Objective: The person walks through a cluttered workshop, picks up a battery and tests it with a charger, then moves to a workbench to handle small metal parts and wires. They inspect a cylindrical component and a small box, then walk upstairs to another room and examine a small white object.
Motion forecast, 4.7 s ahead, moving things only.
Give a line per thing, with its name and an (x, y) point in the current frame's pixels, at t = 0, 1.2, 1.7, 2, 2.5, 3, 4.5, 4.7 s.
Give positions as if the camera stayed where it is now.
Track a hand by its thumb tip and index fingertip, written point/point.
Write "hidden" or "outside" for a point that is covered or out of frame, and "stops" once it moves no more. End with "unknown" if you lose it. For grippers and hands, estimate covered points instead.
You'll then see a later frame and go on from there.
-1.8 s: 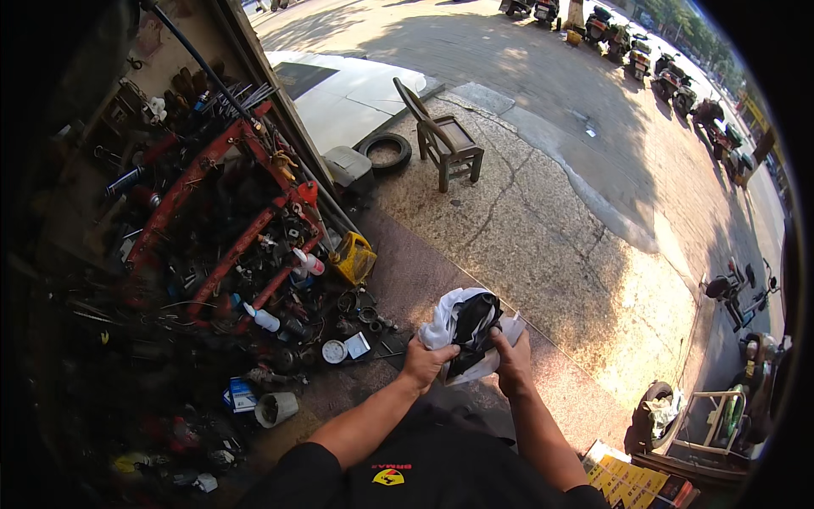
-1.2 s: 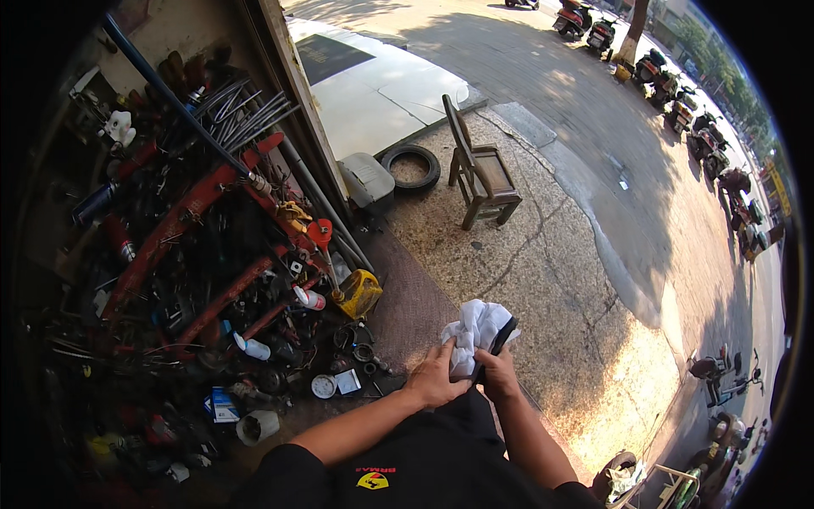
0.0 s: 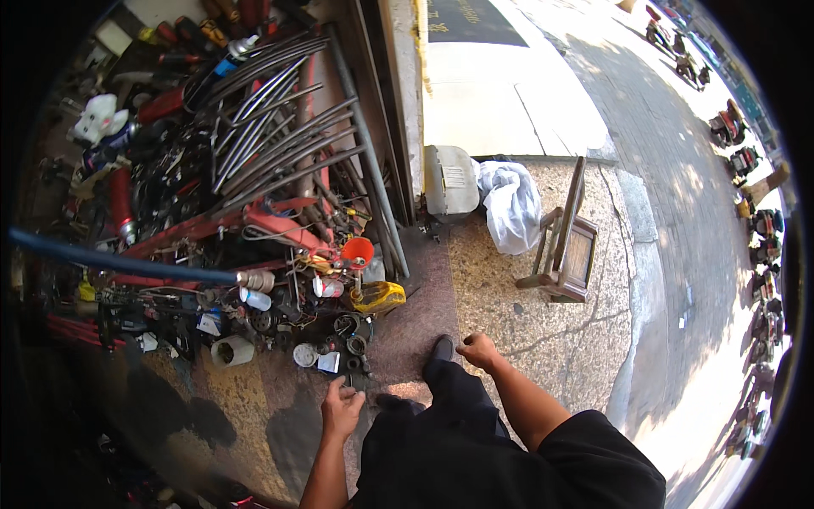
left hand: (364, 394)/(346, 378) (377, 484)/(379, 482) (377, 495)/(387, 495) outside outside outside outside outside
right hand: (459, 349)/(466, 344) (353, 362)/(360, 361) (323, 366)/(329, 363) (320, 384)/(326, 378) (296, 451)/(297, 444) (264, 486)/(264, 481) (231, 440)/(232, 435) (173, 464)/(175, 461)

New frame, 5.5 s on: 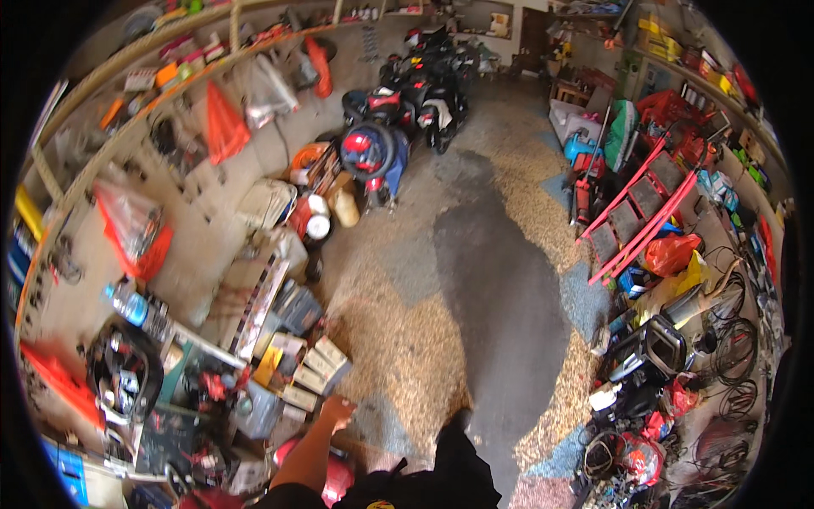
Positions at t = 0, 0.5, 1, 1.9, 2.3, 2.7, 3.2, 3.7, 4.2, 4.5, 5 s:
beige cloth rag: (439, 112) (439, 112) (439, 112) (439, 112) (439, 112) (439, 112) (439, 112) (438, 112) (440, 117) (431, 95) (433, 80)
left hand: (357, 407)/(355, 410) (394, 361)/(391, 365) (416, 241)/(418, 246) (421, 176)/(421, 178) (408, 157)/(406, 162) (421, 153)/(421, 158) (414, 132)/(413, 136) (451, 133)/(453, 139) (464, 126)/(467, 133) (439, 111)/(439, 118) (428, 84)/(423, 86)
right hand: outside (534, 285)/(534, 285) (542, 322)/(542, 327) (479, 37)/(475, 26) (480, 34)/(476, 27) (475, 28)/(471, 23) (462, 26)/(457, 24) (439, 117)/(437, 119) (433, 118)/(434, 120) (431, 92)/(429, 95) (429, 78)/(428, 82)

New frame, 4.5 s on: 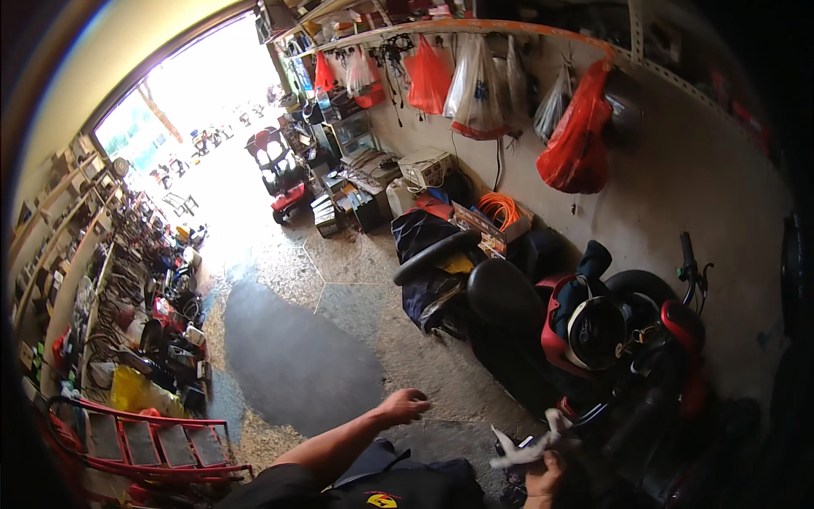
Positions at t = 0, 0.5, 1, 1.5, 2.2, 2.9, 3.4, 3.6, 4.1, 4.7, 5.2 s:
beige cloth rag: (532, 448) (462, 397) (359, 392) (327, 329) (454, 236) (430, 213) hidden hidden hidden hidden hidden
left hand: (431, 405)/(426, 402) (465, 378)/(484, 372) (391, 365)/(404, 362) (335, 344)/(356, 337) (281, 391)/(280, 393) (277, 240)/(280, 244) (326, 218)/(328, 222) (335, 220)/(337, 224) (341, 228)/(342, 235) stops
right hand: (548, 455)/(546, 448) (468, 376)/(461, 371) (352, 393)/(364, 355) (356, 325)/(362, 316) (449, 258)/(459, 261) (392, 221)/(397, 225) (348, 187)/(350, 190) (353, 194)/(355, 197) (364, 208)/(372, 204) (364, 208)/(372, 209) (367, 212)/(368, 212)

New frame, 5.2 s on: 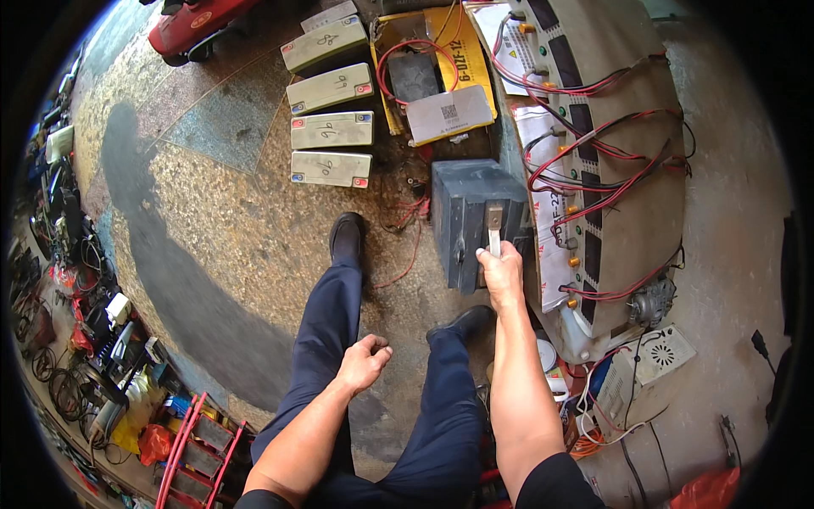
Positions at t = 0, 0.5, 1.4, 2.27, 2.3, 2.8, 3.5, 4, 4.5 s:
dark gray battery pack with handle: (478, 221) (437, 339) (444, 310) (435, 316) (435, 316) (441, 321) stops
left hand: (388, 351)/(385, 348) (391, 352)/(390, 348) (389, 356)/(387, 353) (392, 361)/(388, 357) (393, 361)/(388, 357) (379, 359)/(375, 355) (379, 371)/(372, 365) stops
right hand: (480, 250)/(485, 252) (436, 367)/(441, 366) (437, 356)/(447, 353) (420, 356)/(426, 353) (420, 355)/(426, 352) (418, 359)/(432, 347) (421, 382)/(427, 375) (423, 374)/(428, 368) (437, 364)/(447, 357)

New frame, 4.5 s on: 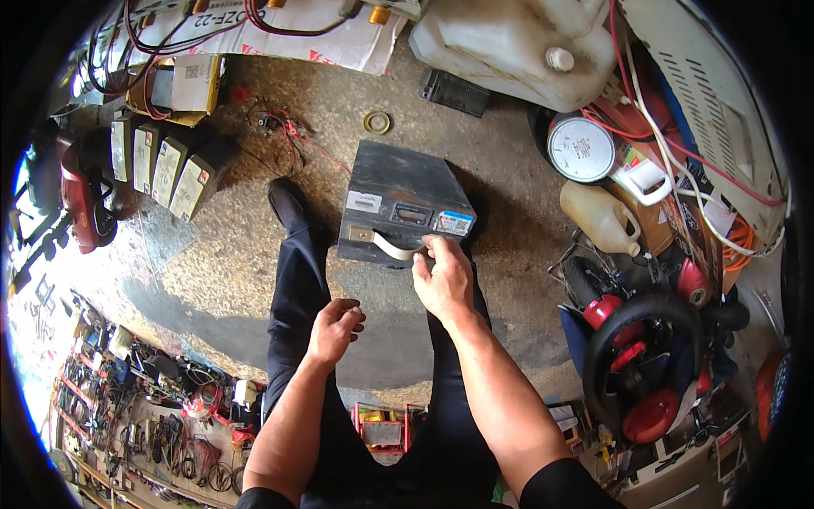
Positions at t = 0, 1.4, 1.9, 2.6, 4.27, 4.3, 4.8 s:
dark gray battery pack with handle: (403, 204) (393, 196) (405, 187) (432, 145) stops
left hand: (356, 309)/(359, 305) (337, 308)/(345, 301) (333, 310)/(342, 306) (361, 308)/(370, 300) (401, 349)/(405, 342) stops
right hand: (420, 256)/(426, 239) (404, 244)/(416, 224) (420, 201)/(432, 187) (441, 90)/(451, 85) (472, 125)/(440, 75) stops

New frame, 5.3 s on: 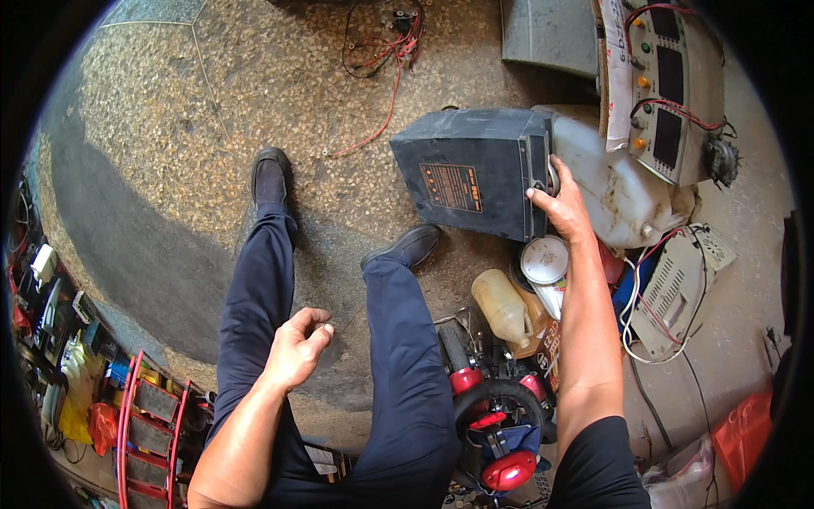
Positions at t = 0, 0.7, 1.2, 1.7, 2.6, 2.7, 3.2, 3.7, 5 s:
dark gray battery pack with handle: (476, 171) (475, 171) (475, 170) (474, 171) (473, 173) (472, 174) (464, 176) (407, 201) (418, 201)
right hand: (531, 191)/(554, 156) (524, 185)/(553, 159) (535, 200)/(553, 160) (542, 203)/(553, 158) (537, 204)/(550, 161) (534, 205)/(549, 163) (514, 217)/(536, 175) (409, 254)/(419, 246) (419, 237)/(419, 238)

